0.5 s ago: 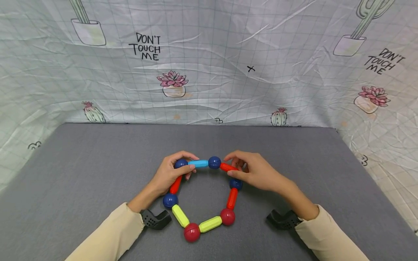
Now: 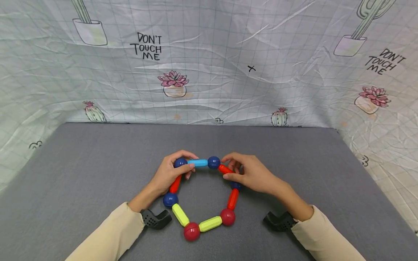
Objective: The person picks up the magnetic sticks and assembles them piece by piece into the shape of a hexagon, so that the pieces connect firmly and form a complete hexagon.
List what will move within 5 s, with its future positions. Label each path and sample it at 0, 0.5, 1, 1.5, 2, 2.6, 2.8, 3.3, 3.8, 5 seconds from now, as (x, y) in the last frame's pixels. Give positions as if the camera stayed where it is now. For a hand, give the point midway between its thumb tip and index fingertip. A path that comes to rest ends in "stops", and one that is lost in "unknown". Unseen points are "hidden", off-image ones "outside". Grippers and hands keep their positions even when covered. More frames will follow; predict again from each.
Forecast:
hexagonal frame of magnetic sticks and balls: (203, 196) (205, 192) (210, 186) (211, 186) (211, 186) (209, 185) (208, 185) (206, 186) stops
left hand: (194, 163) (193, 160) (192, 158) (190, 159) (187, 177) (183, 180) (184, 180) (185, 180) (185, 164) (181, 199)
right hand: (221, 171) (222, 168) (226, 165) (227, 165) (232, 171) (233, 172) (235, 174) (230, 174) (230, 173) (227, 174)

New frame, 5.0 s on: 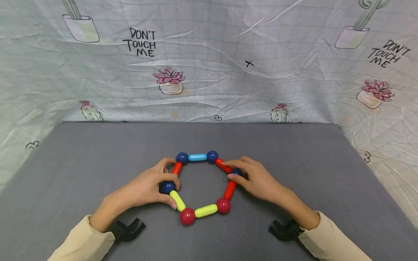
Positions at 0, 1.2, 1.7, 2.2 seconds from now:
right hand: (224, 172) (223, 176) (224, 182) unknown

